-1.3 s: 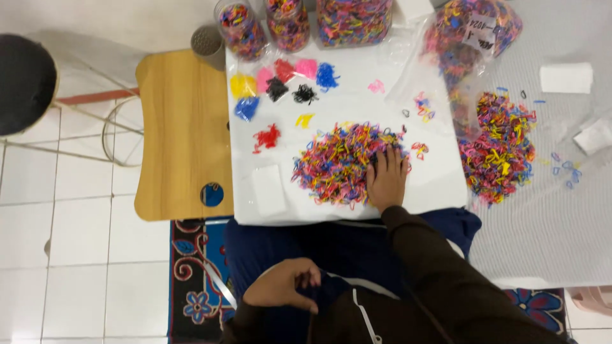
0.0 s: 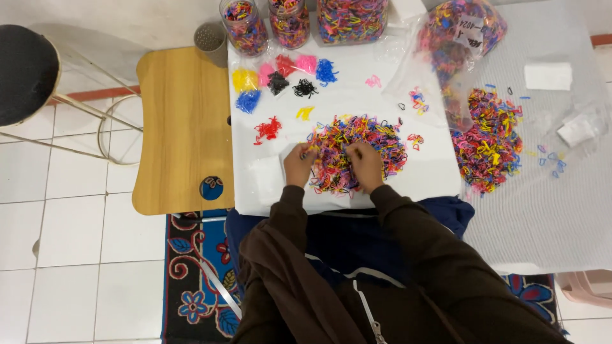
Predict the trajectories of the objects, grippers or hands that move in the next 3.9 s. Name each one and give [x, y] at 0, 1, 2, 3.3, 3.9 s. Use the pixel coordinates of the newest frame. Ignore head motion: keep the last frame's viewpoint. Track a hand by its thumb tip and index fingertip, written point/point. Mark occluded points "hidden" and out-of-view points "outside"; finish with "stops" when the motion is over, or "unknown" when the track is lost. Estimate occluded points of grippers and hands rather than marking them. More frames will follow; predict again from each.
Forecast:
small red rubber band: hidden hidden [325, 159] [338, 145] [332, 146]
left hand: [318, 151]/[312, 147] [324, 148]/[319, 135] [329, 161]/[329, 150] [336, 143]/[337, 140] [333, 145]/[334, 140]
right hand: [346, 152]/[347, 151] [357, 147]/[354, 142] [342, 151]/[341, 145] [341, 146]/[338, 141] [332, 148]/[333, 139]

